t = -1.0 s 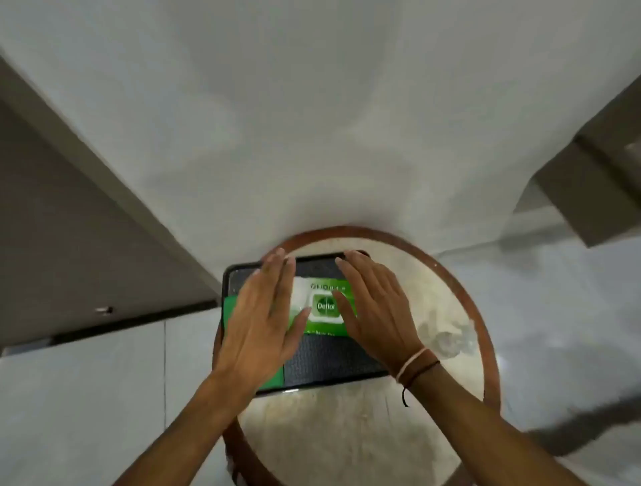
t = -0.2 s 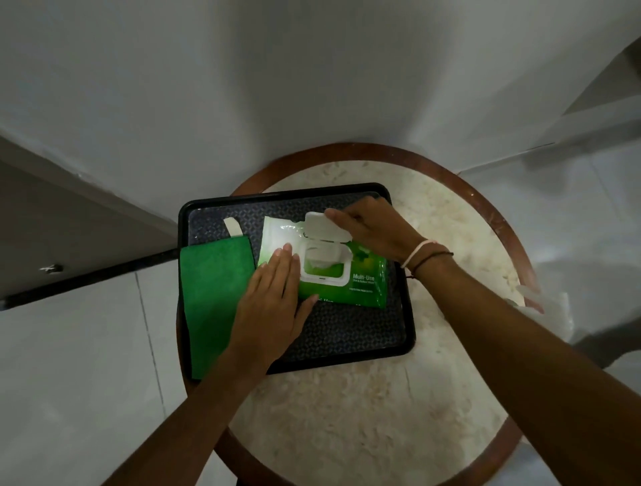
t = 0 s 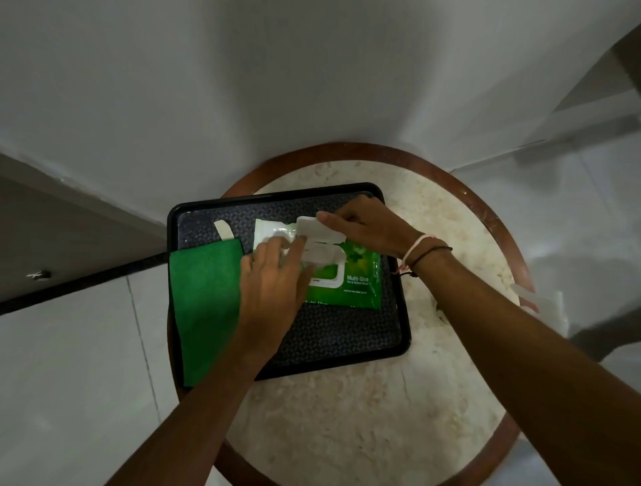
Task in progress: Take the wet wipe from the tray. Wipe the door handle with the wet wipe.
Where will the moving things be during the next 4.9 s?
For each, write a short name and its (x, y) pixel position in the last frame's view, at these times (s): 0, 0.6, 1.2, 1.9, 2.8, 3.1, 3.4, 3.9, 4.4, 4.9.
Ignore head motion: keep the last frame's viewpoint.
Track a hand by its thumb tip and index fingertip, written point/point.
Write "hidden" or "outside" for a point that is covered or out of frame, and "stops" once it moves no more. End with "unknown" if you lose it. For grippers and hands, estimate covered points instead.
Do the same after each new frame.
green wet wipe pack with flip lid: (319, 266) (298, 266) stops
left hand: (305, 264)/(293, 245) (134, 233)/(161, 234) unknown
right hand: (319, 218)/(352, 242) (239, 217)/(219, 221) unknown

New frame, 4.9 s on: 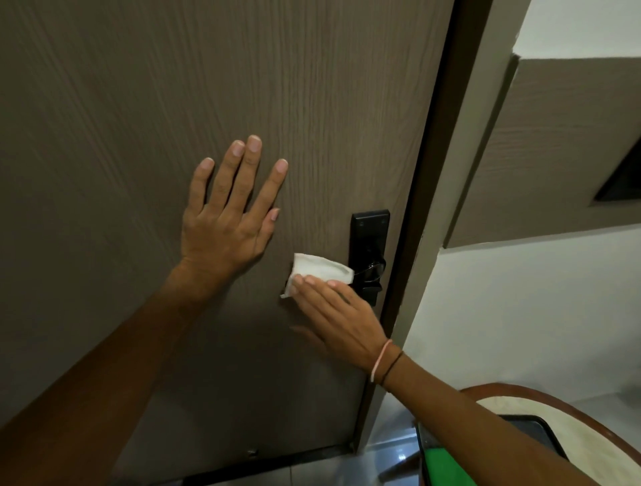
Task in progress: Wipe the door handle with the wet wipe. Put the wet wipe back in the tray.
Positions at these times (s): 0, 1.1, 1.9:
white wet wipe: (319, 274) (305, 357) outside
left hand: (269, 202)/(268, 156) (277, 223)/(272, 186) outside
right hand: (304, 317)/(306, 275) (326, 335)/(308, 315) outside

